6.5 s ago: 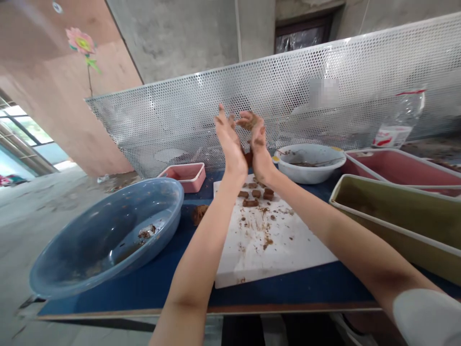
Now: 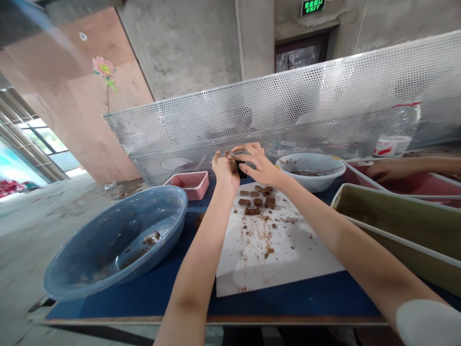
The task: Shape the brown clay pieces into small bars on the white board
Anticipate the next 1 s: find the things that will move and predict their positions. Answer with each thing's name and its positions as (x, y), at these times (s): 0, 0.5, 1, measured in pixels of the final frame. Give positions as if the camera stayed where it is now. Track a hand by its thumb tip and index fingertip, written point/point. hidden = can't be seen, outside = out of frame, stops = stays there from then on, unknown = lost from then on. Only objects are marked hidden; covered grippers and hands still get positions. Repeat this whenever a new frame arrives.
left hand: (231, 155)/(217, 150) (233, 155)/(220, 144) (236, 151)/(220, 140)
right hand: (236, 165)/(226, 161) (245, 154)/(231, 162) (243, 151)/(229, 149)

